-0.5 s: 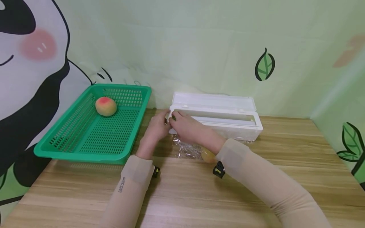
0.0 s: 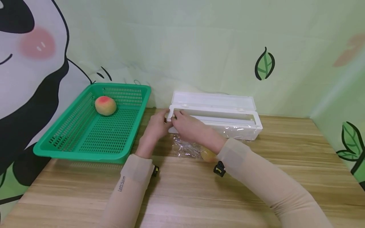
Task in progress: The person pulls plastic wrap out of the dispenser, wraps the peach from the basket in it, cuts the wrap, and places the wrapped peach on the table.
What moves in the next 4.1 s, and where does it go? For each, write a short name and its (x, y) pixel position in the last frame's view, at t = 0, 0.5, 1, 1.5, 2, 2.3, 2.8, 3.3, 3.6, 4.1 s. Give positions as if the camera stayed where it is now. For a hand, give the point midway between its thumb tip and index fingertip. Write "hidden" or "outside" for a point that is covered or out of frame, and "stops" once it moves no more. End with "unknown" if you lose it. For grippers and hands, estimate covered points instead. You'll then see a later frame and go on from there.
right hand: (176, 125) (178, 125) (184, 126) (187, 126) (200, 127) (208, 127) (213, 127) (227, 128) (231, 129) (242, 132)

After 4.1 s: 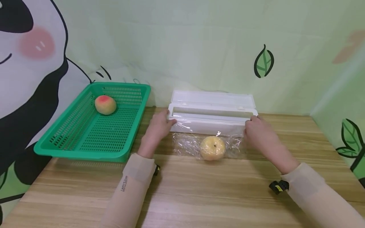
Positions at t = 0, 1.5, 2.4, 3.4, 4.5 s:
clear plastic wrap sheet: (209, 144) (203, 145) (202, 148) (210, 147) (204, 152)
left hand: (172, 119) (172, 115) (182, 113) (205, 146) (205, 141)
right hand: (241, 129) (210, 146) (211, 148) (210, 140) (206, 149)

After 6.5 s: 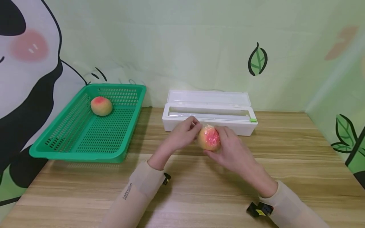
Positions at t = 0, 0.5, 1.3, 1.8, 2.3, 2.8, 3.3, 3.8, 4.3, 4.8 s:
yellow and pink peach: (209, 138) (209, 137) (207, 137) (206, 139) (205, 132) (205, 123) (210, 124) (213, 126) (214, 128) (215, 129)
clear plastic wrap sheet: (209, 137) (209, 136) (207, 136) (207, 139) (206, 131) (211, 121) (214, 122) (214, 123) (215, 126) (215, 127)
left hand: (198, 125) (200, 122) (200, 124) (206, 127) (203, 126) (204, 118) (207, 119) (209, 121) (210, 124) (209, 126)
right hand: (205, 138) (205, 137) (203, 138) (202, 138) (206, 132) (214, 131) (220, 125) (223, 124) (222, 125) (220, 127)

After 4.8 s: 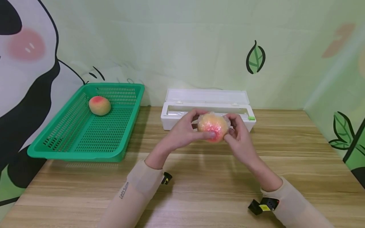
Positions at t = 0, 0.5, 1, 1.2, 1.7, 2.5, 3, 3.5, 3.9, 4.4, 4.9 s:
yellow and pink peach: (213, 127) (211, 127) (210, 128) (212, 129) (216, 126) (219, 126) (223, 129) (236, 137) (256, 142) (289, 144) (311, 144)
clear plastic wrap sheet: (213, 125) (211, 125) (211, 128) (212, 129) (216, 126) (218, 126) (222, 129) (235, 137) (255, 142) (288, 145) (310, 145)
left hand: (208, 124) (206, 121) (208, 122) (208, 122) (206, 112) (210, 122) (215, 130) (216, 130) (201, 122) (184, 115) (181, 113)
right hand: (219, 125) (216, 124) (206, 128) (207, 129) (213, 123) (220, 118) (218, 125) (228, 129) (247, 136) (278, 139) (300, 140)

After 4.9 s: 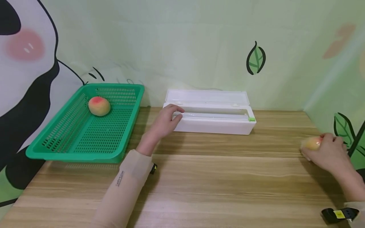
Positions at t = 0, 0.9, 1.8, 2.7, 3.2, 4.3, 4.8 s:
yellow and pink peach: (312, 145) (322, 149) stops
clear plastic wrap sheet: (311, 146) (322, 150) stops
clear plastic wrap sheet: (211, 116) (211, 116) (208, 116) (205, 114) (201, 111) (194, 111) (196, 108)
left hand: (181, 114) (181, 111) (180, 113) (176, 104) (175, 101) (177, 102) (178, 103)
right hand: (301, 141) (266, 128) (232, 120) (225, 117) (219, 115) (202, 112) (203, 106)

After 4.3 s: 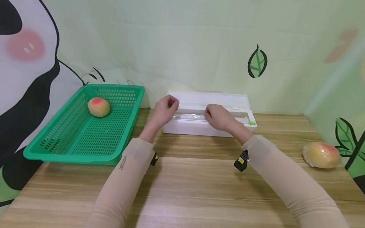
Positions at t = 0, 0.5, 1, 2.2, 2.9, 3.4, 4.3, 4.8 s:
clear plastic wrap sheet: (194, 113) (196, 110) (195, 111) (199, 106) (201, 104) (203, 105) (210, 107) (212, 106)
left hand: (177, 104) (179, 105) (178, 103) (176, 100) (176, 94) stops
right hand: (202, 115) (203, 109) (203, 115) (212, 108) (214, 104) (223, 120) (243, 114) (246, 104)

